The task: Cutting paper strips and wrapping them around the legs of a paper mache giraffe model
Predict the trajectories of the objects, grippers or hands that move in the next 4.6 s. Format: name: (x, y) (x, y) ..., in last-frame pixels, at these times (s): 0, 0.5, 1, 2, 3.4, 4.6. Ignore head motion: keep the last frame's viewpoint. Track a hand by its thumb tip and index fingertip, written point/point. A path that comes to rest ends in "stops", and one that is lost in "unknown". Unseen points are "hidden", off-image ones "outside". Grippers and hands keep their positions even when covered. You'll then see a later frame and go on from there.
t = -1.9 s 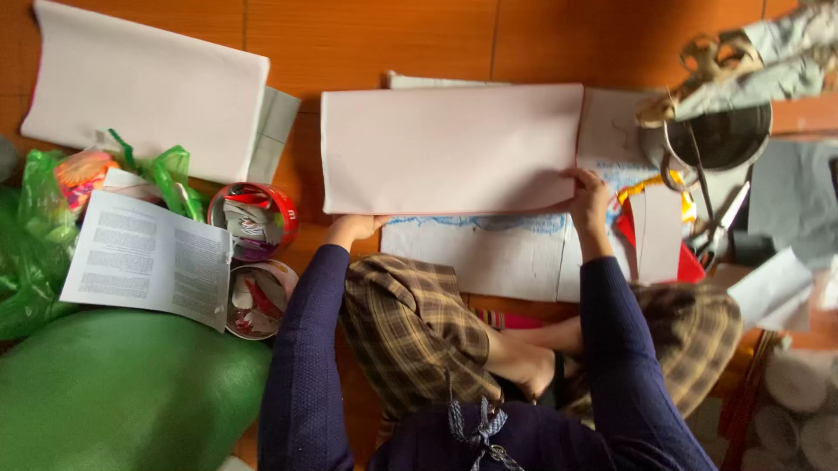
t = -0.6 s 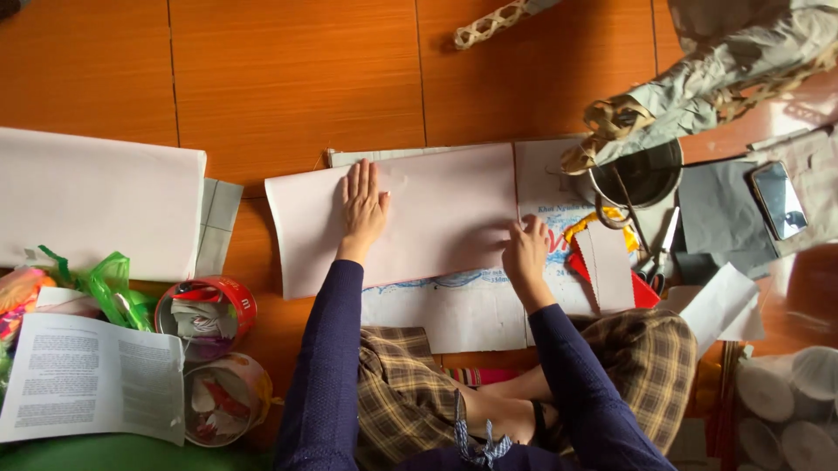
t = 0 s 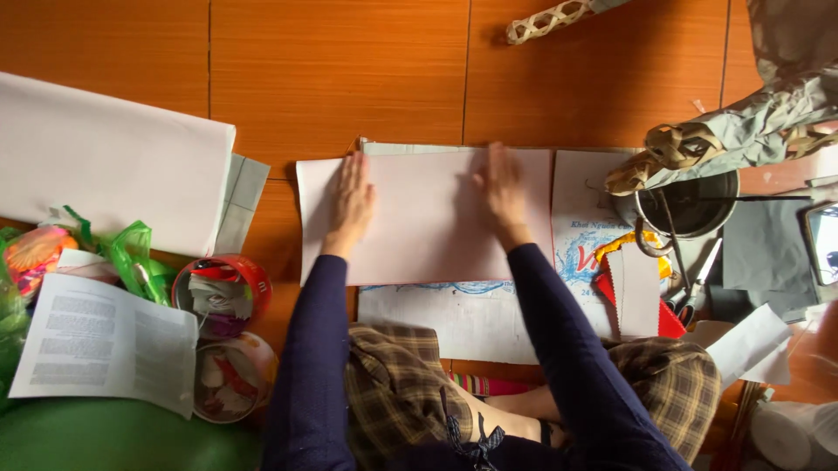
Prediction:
large folded pink paper sheet: (424, 218) (427, 226) (429, 235) (473, 255) (508, 276) (496, 271)
black-handled pinking shears: (695, 288) (695, 288) (695, 288) (695, 288) (752, 413) (437, 398)
left hand: (372, 185)/(365, 154) (353, 189)/(341, 161) (316, 275)/(293, 260) (389, 325)/(369, 291) (406, 302)/(372, 270) (403, 298)/(373, 264)
right hand: (474, 175)/(491, 147) (499, 260)/(501, 229) (534, 260)/(539, 238) (568, 263)/(562, 260) (725, 446)/(674, 426) (424, 403)/(423, 394)

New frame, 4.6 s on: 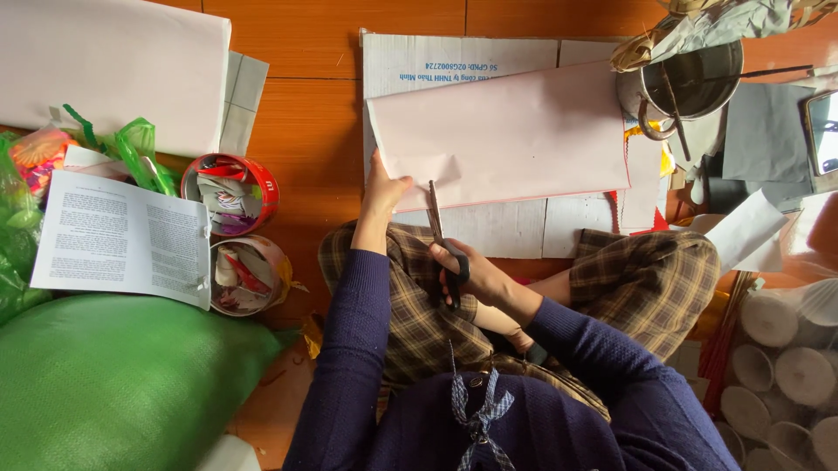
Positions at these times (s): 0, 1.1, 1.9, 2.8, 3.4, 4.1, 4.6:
large folded pink paper sheet: (498, 137) (499, 138) (499, 131) (511, 130) (520, 134) stops
black-handled pinking shears: (443, 249) (432, 206) (418, 174) (416, 122) (418, 143) (483, 249) (477, 240)
pink paper strip: hidden hidden hidden (393, 132) (358, 125) (323, 145) (323, 145)
left hand: (407, 179)/(376, 148) (407, 176)/(375, 145) (404, 167)/(373, 131) (403, 169)/(377, 128) (375, 154)/(341, 124) (435, 177)/(395, 169) (441, 184)/(410, 171)
right hand: (431, 246)/(430, 250) (418, 198)/(420, 214) (397, 176)/(407, 191) (395, 120)/(415, 101) (406, 162)/(418, 120) (483, 237)/(477, 224) (467, 236)/(469, 214)

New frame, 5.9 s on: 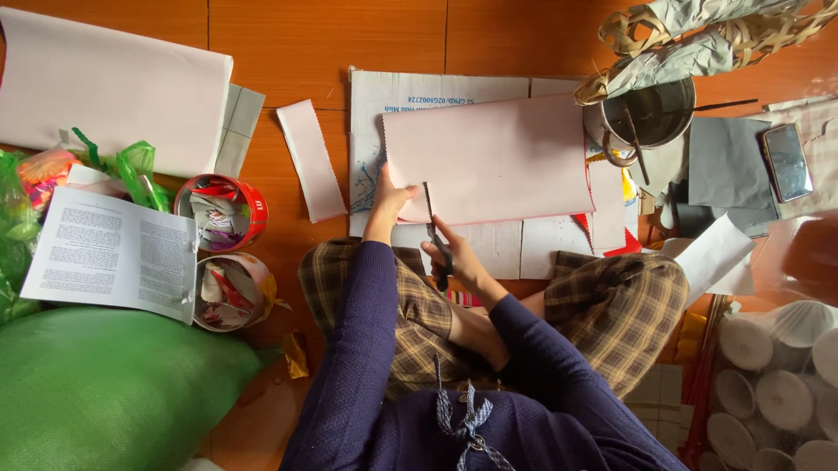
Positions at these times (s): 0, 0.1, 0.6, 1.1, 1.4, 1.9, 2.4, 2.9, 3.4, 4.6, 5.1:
large folded pink paper sheet: (487, 160) (487, 161) (486, 161) (488, 159) (493, 160) (503, 157) (505, 170) (505, 170) (509, 167) (510, 167) (507, 176)
black-handled pinking shears: (435, 238) (435, 227) (426, 212) (427, 188) (422, 162) (427, 152) (443, 196) (501, 286) (479, 273) (470, 259) (465, 246)
pink paper strip: hidden hidden hidden hidden hidden (407, 162) (329, 149) (274, 189) stops
left hand: (418, 190)/(387, 163) (416, 193)/(388, 165) (415, 188)/(385, 160) (414, 185)/(387, 160) (409, 195)/(389, 163) (413, 187)/(394, 156) (334, 176)/(304, 142) (403, 189)/(392, 177) (447, 210)/(431, 215) (457, 219)/(421, 195) (448, 216)/(418, 185)
right hand: (421, 246)/(433, 220) (427, 227)/(434, 207) (412, 214)/(425, 191) (410, 188)/(424, 166) (403, 167)/(420, 146) (406, 153)/(424, 130) (431, 210)/(441, 175) (497, 286)/(497, 263) (475, 271)/(472, 255) (456, 263)/(469, 237) (451, 249)/(464, 225)

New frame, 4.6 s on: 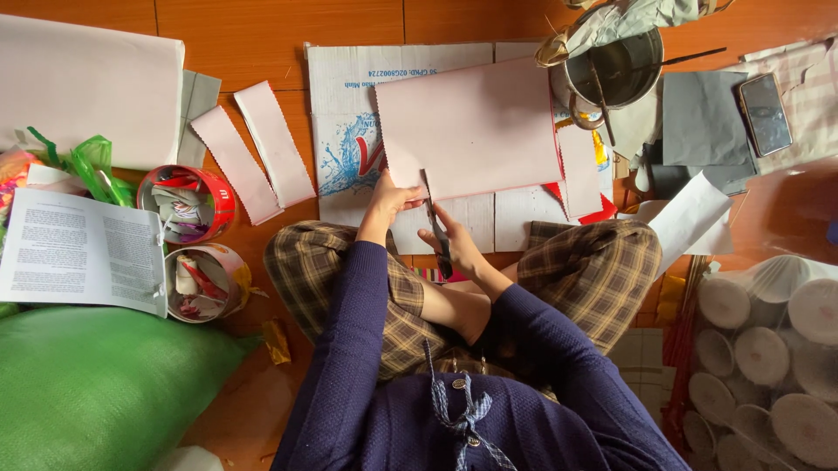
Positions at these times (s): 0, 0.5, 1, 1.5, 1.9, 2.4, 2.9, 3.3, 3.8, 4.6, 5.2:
large folded pink paper sheet: (467, 130) (466, 139) (463, 154) (461, 159) (466, 161) (473, 159) (483, 156) (482, 160) (482, 160) (469, 157) (456, 131)
black-handled pinking shears: (435, 226) (427, 213) (423, 202) (417, 190) (418, 182) (419, 152) (419, 141) (418, 149) (501, 178) (488, 188) (472, 246)
pink paper strip: hidden hidden hidden hidden hidden (402, 160) (402, 159) (355, 140) (204, 164) (218, 167) (218, 167)
left hand: (423, 188)/(387, 167) (415, 187)/(383, 157) (411, 180)/(382, 149) (411, 175)/(381, 148) (415, 181)/(388, 150) (407, 186)/(387, 153) (406, 183)/(387, 148) (360, 159)/(332, 134) (229, 179)/(178, 157) (425, 200)/(413, 201) (421, 189)/(381, 153)
right hand: (419, 230)/(433, 205) (412, 217)/(427, 193) (410, 205)/(424, 182) (406, 187)/(418, 170) (396, 177)/(414, 157) (399, 159)/(416, 137) (398, 143)/(417, 122) (400, 161)/(417, 132) (490, 204)/(513, 173) (499, 214)/(499, 177) (461, 264)/(464, 233)

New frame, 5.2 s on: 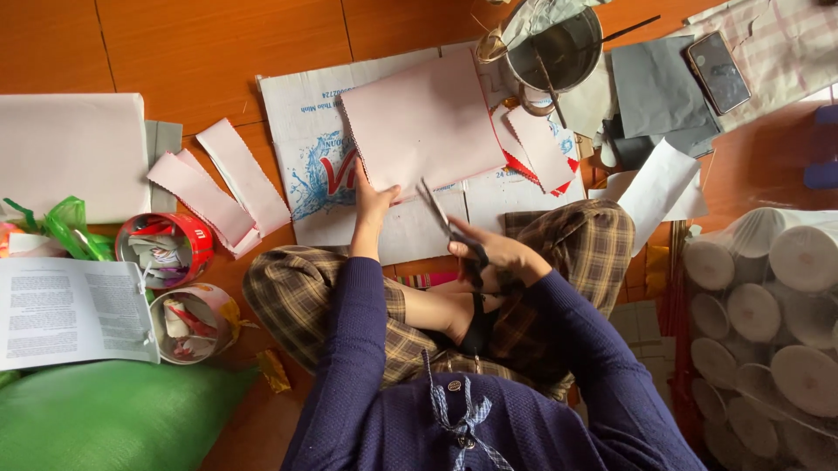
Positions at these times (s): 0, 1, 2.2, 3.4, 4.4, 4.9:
large folded pink paper sheet: (422, 124) (426, 135) (443, 167) (451, 170) stops
black-handled pinking shears: (452, 233) (419, 223) (416, 186) (413, 179) (460, 181) (475, 167)
pink paper strip: hidden hidden hidden (291, 154) (192, 191) (192, 191)
left hand: (399, 188)/(355, 159) (402, 194)/(366, 170) (409, 192)/(381, 164) (313, 169)/(269, 145) (425, 203)/(416, 198) (433, 210)/(422, 200)
right hand: (443, 251)/(444, 222) (403, 235)/(413, 209) (405, 184)/(416, 166) (401, 198)/(406, 161) (475, 202)/(462, 166) (483, 187)/(478, 150)

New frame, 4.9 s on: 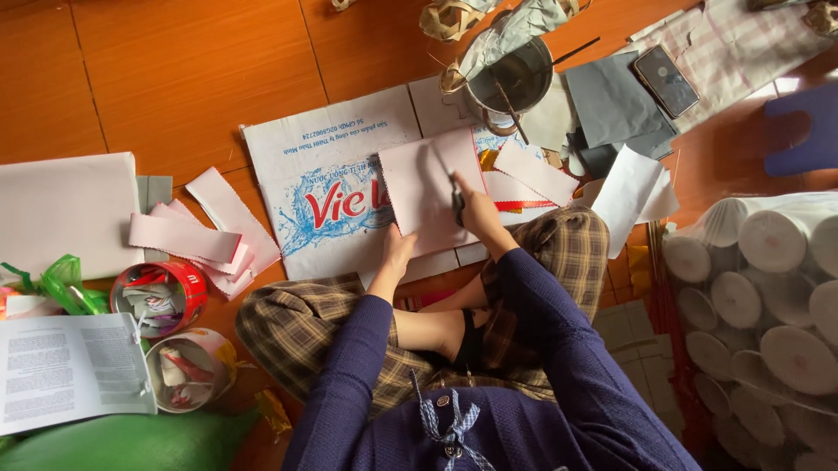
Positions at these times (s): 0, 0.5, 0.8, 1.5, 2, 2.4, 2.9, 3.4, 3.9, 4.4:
large folded pink paper sheet: (431, 191) (392, 166) (382, 170) (386, 167) (401, 178) (403, 176) (409, 184) (415, 189) (431, 194) (432, 186)
black-handled pinking shears: (453, 187) (485, 179) (458, 218) (411, 248) (407, 241) (412, 244) (407, 231) (405, 210) (408, 193) (401, 190)
pink paper strip: hidden hidden hidden hidden hidden hidden hidden hidden (388, 198) (332, 176)
left hand: (419, 232)/(408, 224) (382, 214)/(365, 199) (376, 212)/(350, 196) (375, 214)/(346, 196) (382, 219)/(358, 197) (388, 219)/(364, 197) (389, 222)/(365, 199) (389, 230)/(369, 202) (393, 231)/(372, 200) (346, 218)/(317, 193)
right hand: (463, 205)/(454, 171) (487, 193)/(499, 168) (436, 244)/(439, 194) (400, 263)/(405, 232) (398, 245)/(406, 226) (395, 255)/(406, 228) (390, 231)/(401, 210) (384, 213)/(399, 190) (389, 196)/(404, 174) (388, 196)/(398, 168)

